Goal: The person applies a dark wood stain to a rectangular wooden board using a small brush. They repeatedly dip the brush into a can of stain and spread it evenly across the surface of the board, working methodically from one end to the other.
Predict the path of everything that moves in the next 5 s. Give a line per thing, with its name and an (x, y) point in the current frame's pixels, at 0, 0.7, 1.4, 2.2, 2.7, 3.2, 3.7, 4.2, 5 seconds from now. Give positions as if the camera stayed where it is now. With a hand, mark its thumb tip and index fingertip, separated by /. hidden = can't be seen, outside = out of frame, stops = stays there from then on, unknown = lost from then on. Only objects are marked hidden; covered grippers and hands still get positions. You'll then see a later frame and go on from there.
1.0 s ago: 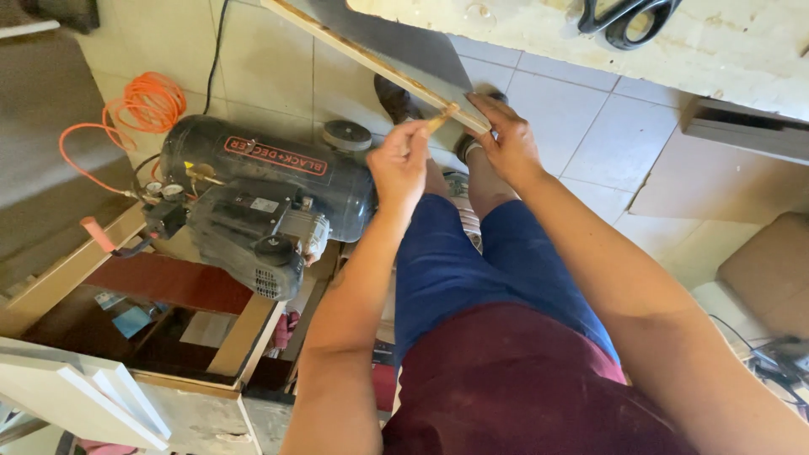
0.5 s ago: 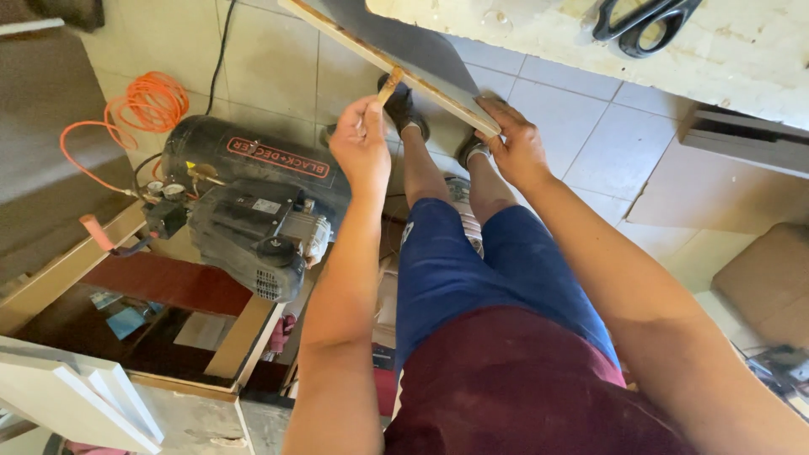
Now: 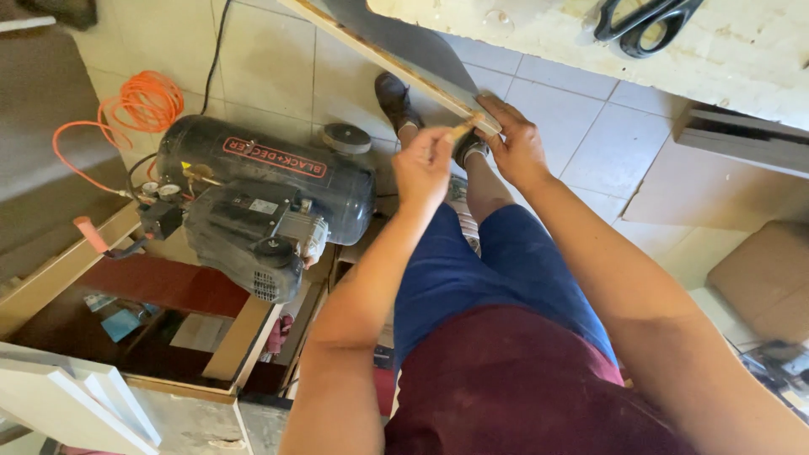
small wooden-handled brush: (456, 133) (468, 141) (472, 141) (476, 144) (476, 140) (415, 101) (398, 89) (340, 52) (304, 36)
left hand: (447, 137)/(451, 132) (456, 145)/(462, 142) (459, 149)/(464, 147) (464, 149)/(468, 152) (461, 143)/(466, 142) (407, 114)/(413, 110) (384, 95)/(388, 92) (323, 58)/(332, 57) (299, 48)/(306, 49)

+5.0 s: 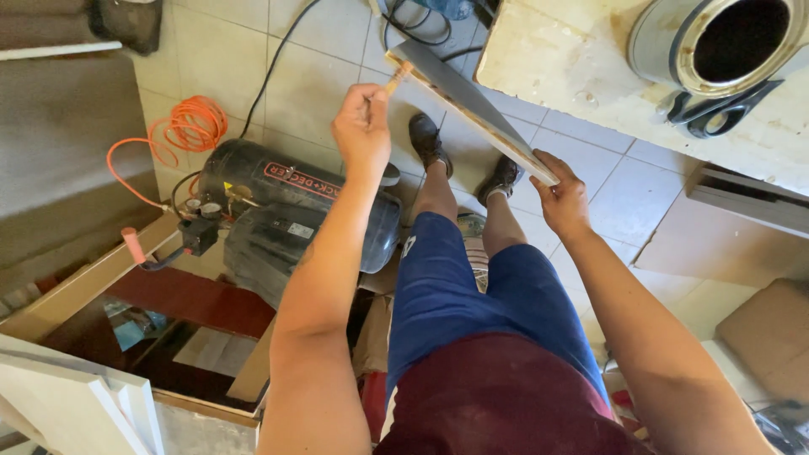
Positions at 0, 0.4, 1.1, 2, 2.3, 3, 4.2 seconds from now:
small wooden-handled brush: (389, 87) (408, 99) (406, 98) (406, 103) (359, 79) (455, 139) (514, 171)
left hand: (383, 96)/(390, 98) (396, 104)/(402, 106) (401, 108)/(406, 109) (399, 104)/(404, 103) (361, 91)/(361, 82) (452, 143)/(457, 139) (502, 181)/(507, 175)

